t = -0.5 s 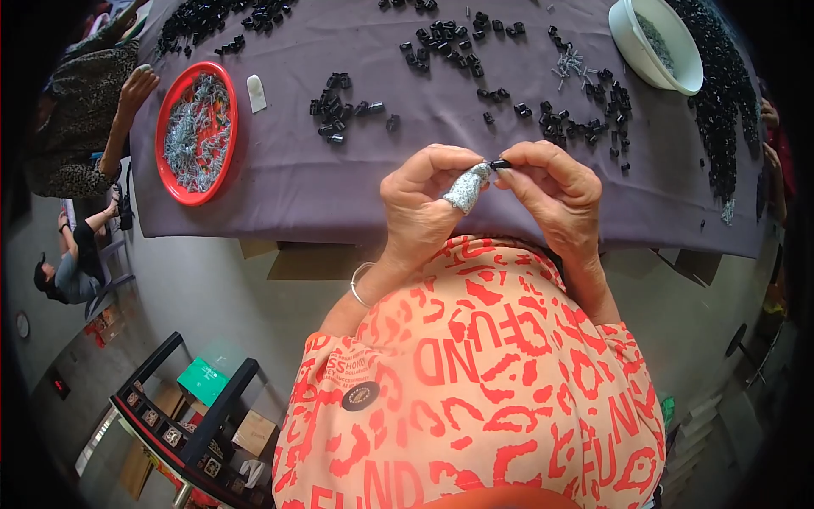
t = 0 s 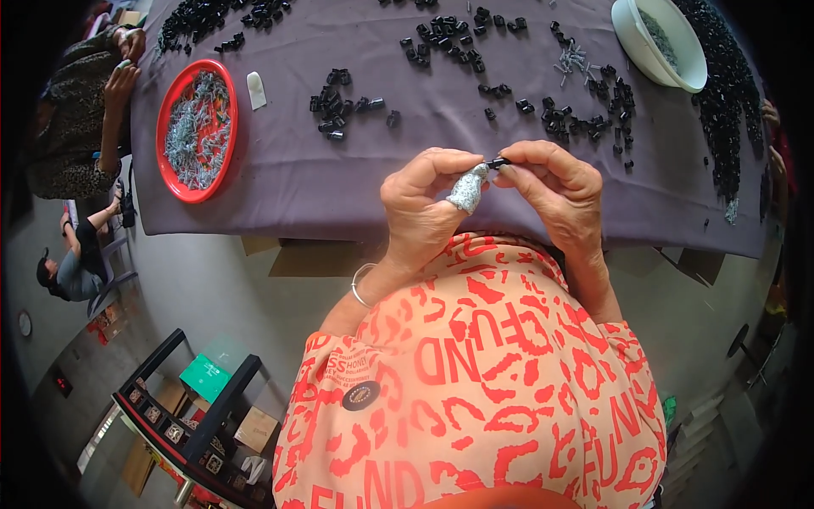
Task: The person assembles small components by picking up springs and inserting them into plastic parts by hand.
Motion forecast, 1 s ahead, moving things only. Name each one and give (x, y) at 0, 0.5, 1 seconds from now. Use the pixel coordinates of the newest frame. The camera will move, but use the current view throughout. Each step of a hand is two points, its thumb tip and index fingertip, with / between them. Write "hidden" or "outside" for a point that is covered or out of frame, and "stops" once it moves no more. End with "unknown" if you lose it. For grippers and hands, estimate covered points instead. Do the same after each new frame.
small black plastic part: (499, 162) (494, 159) (488, 145)
left hand: (481, 180)/(476, 159) (482, 175)/(478, 156) (476, 159)/(477, 145)
right hand: (508, 174)/(502, 155) (503, 170)/(498, 150) (496, 153)/(492, 139)

